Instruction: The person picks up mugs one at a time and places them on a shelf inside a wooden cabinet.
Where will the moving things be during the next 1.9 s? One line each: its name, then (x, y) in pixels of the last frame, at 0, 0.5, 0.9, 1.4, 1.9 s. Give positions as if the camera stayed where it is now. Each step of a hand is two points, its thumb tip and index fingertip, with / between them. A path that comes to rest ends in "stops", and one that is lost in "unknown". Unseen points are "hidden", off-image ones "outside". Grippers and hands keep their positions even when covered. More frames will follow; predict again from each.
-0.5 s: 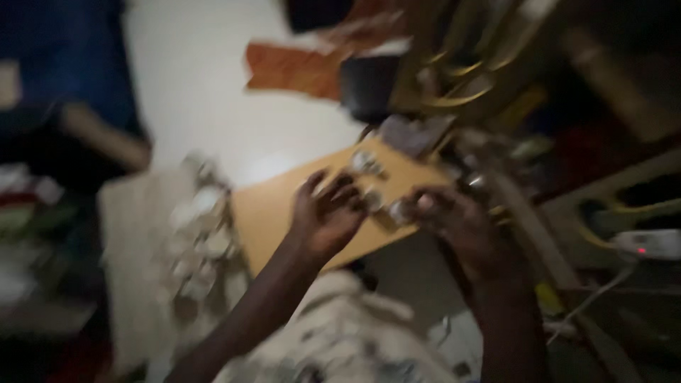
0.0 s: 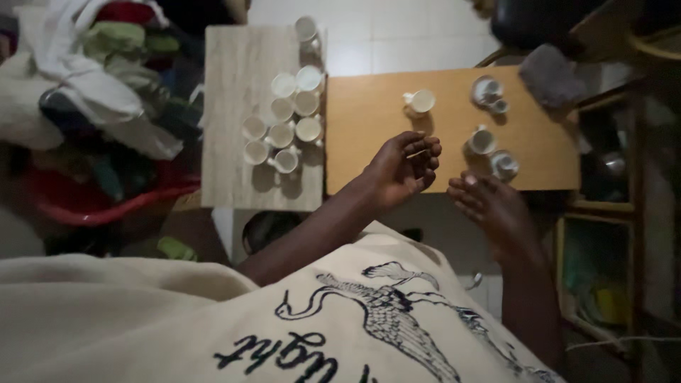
left hand: (421, 134)/(434, 142) (358, 209)/(357, 208) (318, 188)/(314, 186) (298, 153)/(289, 146) (301, 155)/(296, 154)
right hand: (472, 178)/(462, 177) (413, 209)/(421, 192) (406, 194)/(402, 198) (405, 195)/(402, 196) (420, 216)/(419, 216)

